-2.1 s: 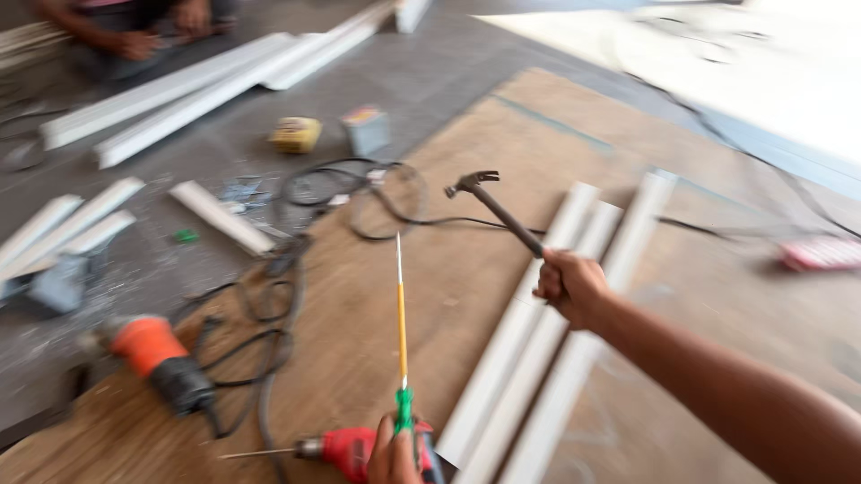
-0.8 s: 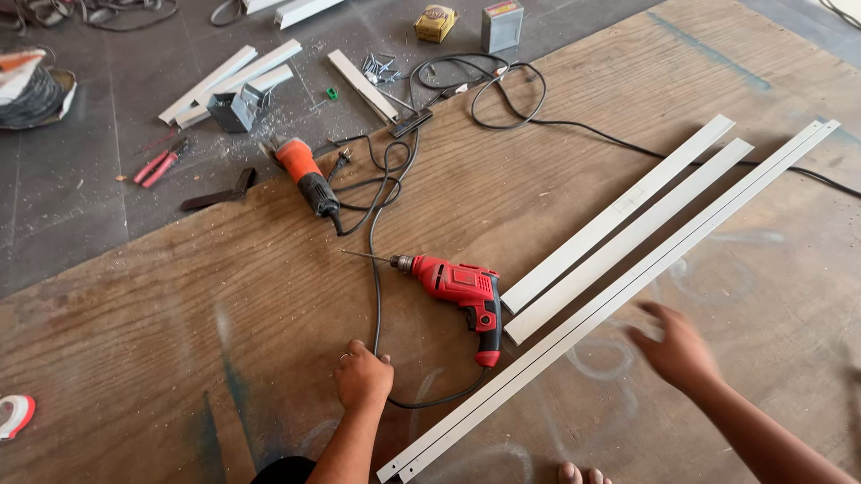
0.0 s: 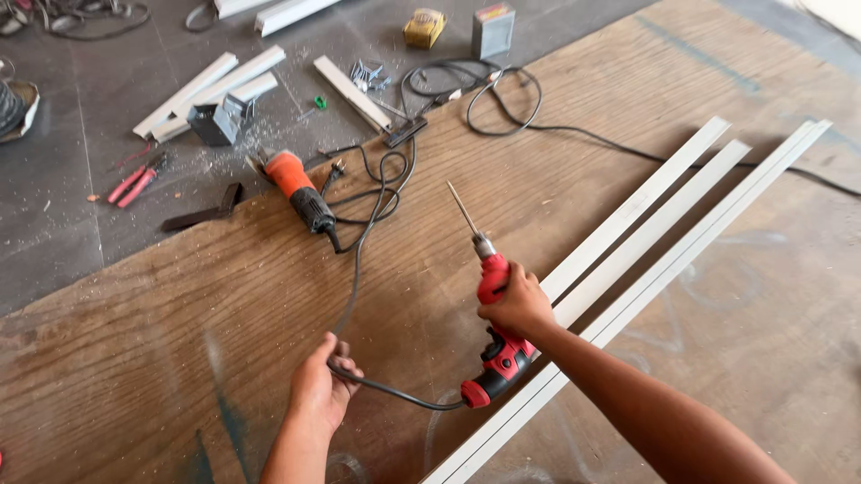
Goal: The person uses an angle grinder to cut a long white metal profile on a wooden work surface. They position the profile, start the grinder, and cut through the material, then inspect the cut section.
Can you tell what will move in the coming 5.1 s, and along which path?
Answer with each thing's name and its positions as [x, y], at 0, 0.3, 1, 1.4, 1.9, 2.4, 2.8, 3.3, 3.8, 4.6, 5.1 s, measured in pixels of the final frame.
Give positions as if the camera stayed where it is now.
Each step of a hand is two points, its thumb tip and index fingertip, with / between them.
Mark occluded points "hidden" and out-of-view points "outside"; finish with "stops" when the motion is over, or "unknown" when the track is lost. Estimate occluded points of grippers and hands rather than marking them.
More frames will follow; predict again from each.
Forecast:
red electric drill: [503, 316] [494, 314] [475, 207] stops
orange angle grinder: [296, 186] [296, 186] [277, 162] [292, 154] [707, 262] outside outside [860, 345] [839, 347] [810, 340] [767, 327]
pair of long white metal profiles: [622, 312] [622, 312] [622, 312] [622, 312] [622, 312] [651, 275] [675, 262] [710, 238] [584, 231] stops
left hand: [328, 335]/[339, 345] [334, 341]/[316, 340] [310, 328]/[274, 326] [327, 335]/[295, 325] [413, 334]/[379, 297] [543, 384]/[526, 347] [617, 370]/[596, 345] [671, 337]/[654, 300] [798, 410]/[747, 358] [767, 396]/[715, 352] [725, 291]/[695, 266]
right hand: [482, 312]/[510, 265] [475, 307]/[509, 284] [310, 202]/[330, 176] [329, 196]/[341, 191] [641, 362]/[647, 354] outside outside [844, 375]/[809, 384] outside outside outside

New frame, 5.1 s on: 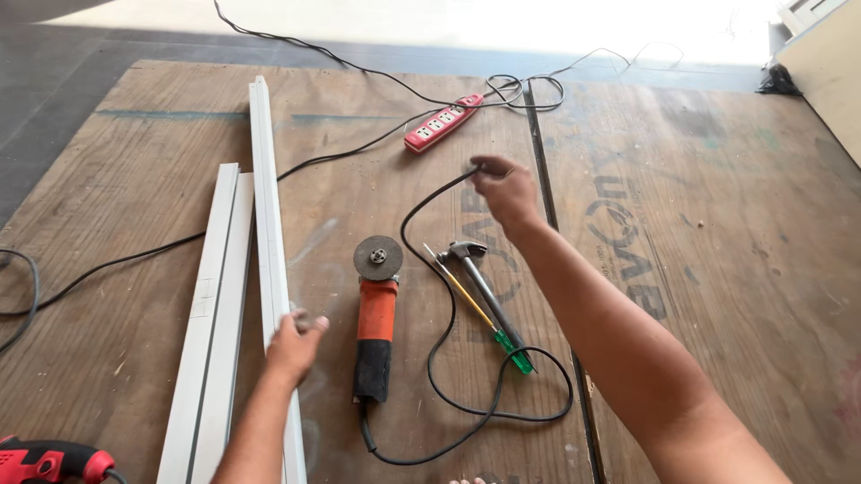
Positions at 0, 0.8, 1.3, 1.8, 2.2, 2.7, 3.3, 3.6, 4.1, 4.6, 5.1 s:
orange angle grinder: [377, 317] [381, 302] [393, 304] [391, 310] [388, 316] [375, 305] [380, 395] [362, 407] [371, 382] [385, 372] [390, 372]
left hand: [326, 324]/[301, 316] [390, 299]/[352, 300] [402, 296]/[368, 301] unknown
right hand: [474, 176]/[469, 161] [463, 104]/[461, 94] [436, 107]/[433, 107] [430, 107]/[430, 106] [421, 106]/[428, 90] [446, 252]/[448, 244] [422, 399]/[392, 386] outside/[406, 419] outside/[423, 405] [438, 482]/[432, 402] outside/[434, 399]

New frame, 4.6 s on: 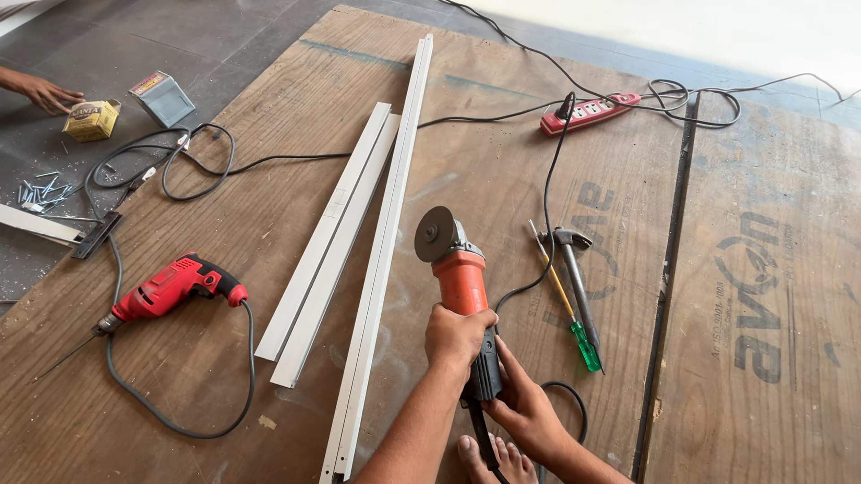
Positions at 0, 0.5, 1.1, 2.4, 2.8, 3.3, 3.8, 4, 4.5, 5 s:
orange angle grinder: [464, 293] [468, 296] [456, 293] [464, 243] stops
pair of long white metal profiles: [383, 249] [383, 249] [383, 249] [397, 202] [393, 220] stops
pair of short white metal profiles: [331, 239] [331, 239] [331, 239] [331, 239] [341, 258] [367, 320] [361, 333] [361, 328] [346, 280] [352, 322]
left hand: [493, 320]/[461, 315] [498, 325]/[466, 320] [482, 325]/[442, 301] [396, 323]/[362, 311] [325, 342]/[271, 321] [331, 436]/[304, 436] [321, 445]/[318, 440] [322, 439]/[322, 433] [314, 449]/[274, 436] outside
right hand: [486, 403]/[497, 338] [489, 413]/[500, 336] [484, 313]/[460, 304] [449, 252]/[479, 248] [422, 282]/[438, 245] [342, 383]/[349, 336] [341, 365]/[342, 361] [335, 353]/[333, 351] [324, 346]/[331, 316] [426, 241]/[382, 192]

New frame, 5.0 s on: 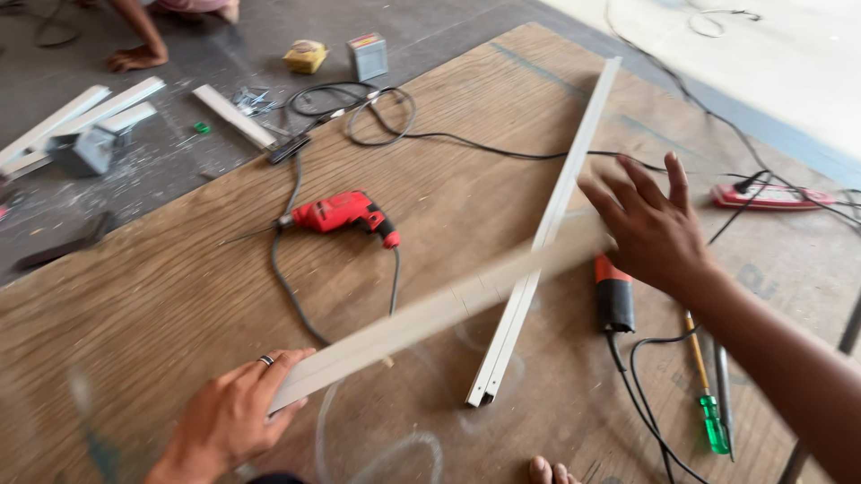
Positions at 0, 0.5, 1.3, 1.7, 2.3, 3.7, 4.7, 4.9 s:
pair of short white metal profiles: [451, 302] [369, 413] [327, 360] [376, 301] [287, 306] [333, 369] [312, 353] [298, 347]
left hand: [301, 399]/[303, 348] [248, 406]/[228, 376] [376, 390]/[317, 377] [330, 372]/[315, 306] [367, 370]/[341, 377] [383, 394]/[353, 414] [372, 386]/[314, 391] [353, 373]/[292, 374]
right hand: [606, 254]/[593, 197] [454, 468]/[471, 437] [434, 472]/[437, 421] [534, 311]/[512, 290] outside/[420, 409] outside/[481, 456] [409, 337]/[418, 321] [396, 372]/[402, 356]

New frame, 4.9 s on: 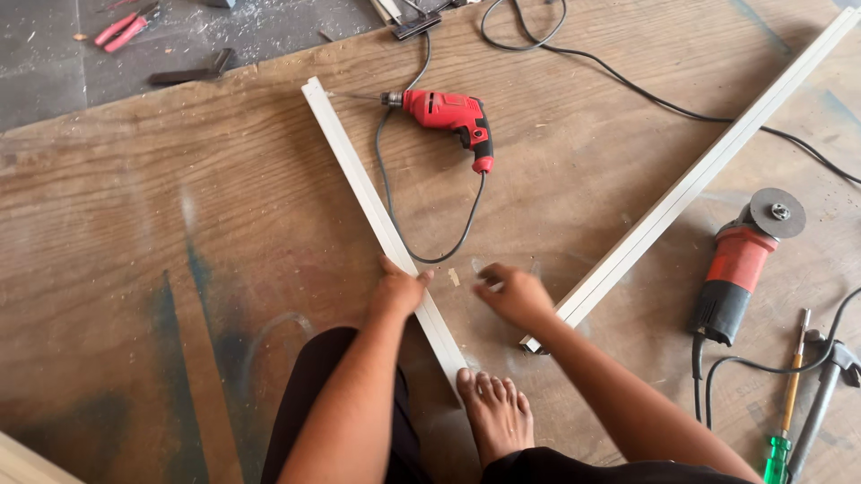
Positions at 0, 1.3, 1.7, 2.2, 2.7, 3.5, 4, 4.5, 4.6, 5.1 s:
red electric drill: [448, 112] [448, 112] [448, 112] [448, 112] [448, 112] [448, 112] [448, 112] [448, 112] [451, 108] [534, 121]
orange angle grinder: [737, 266] [737, 266] [737, 266] [737, 266] [737, 266] [755, 274] [666, 228] [347, 235] [337, 240] [347, 244]
left hand: [431, 276]/[376, 258] [424, 293]/[394, 252] [391, 274]/[355, 247] [298, 257]/[277, 249] [382, 268]/[369, 237] [518, 213]/[519, 217] [524, 232]/[519, 243] [375, 254]/[371, 249] [361, 261]/[362, 256] [365, 265]/[368, 259]
right hand: [477, 288]/[485, 276] [430, 302]/[441, 306] [437, 275]/[446, 279] [524, 180]/[516, 188] [761, 278]/[782, 290] [734, 300]/[739, 313] [653, 277]/[673, 271] [446, 216]/[444, 196] [451, 151]/[481, 122] [530, 148]/[535, 159]

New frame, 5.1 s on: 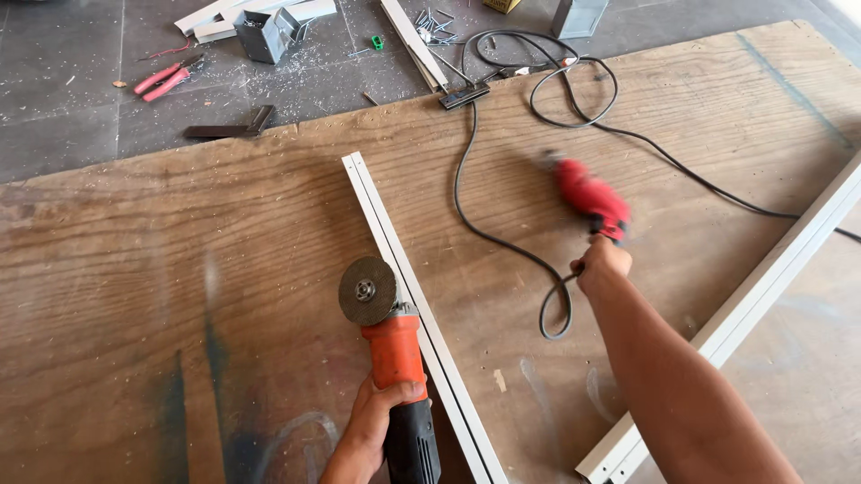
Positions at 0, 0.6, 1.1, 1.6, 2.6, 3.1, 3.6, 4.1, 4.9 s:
red electric drill: [592, 196] [655, 190] stops
orange angle grinder: [397, 360] [474, 372] [484, 379] [486, 384] [540, 397] [468, 357] [455, 340] stops
left hand: [415, 385]/[414, 366] [480, 389]/[478, 352] [489, 372]/[486, 351] [487, 356]/[486, 354] [545, 399]/[530, 373] [521, 397]/[521, 381] [500, 381]/[518, 374] [487, 369]/[517, 368] [484, 367]/[515, 369]
right hand: [589, 227]/[593, 239] [483, 347]/[458, 343] [528, 412]/[497, 353] outside/[520, 397] [518, 354]/[510, 355] [470, 355]/[483, 342] [470, 351]/[490, 334] stops

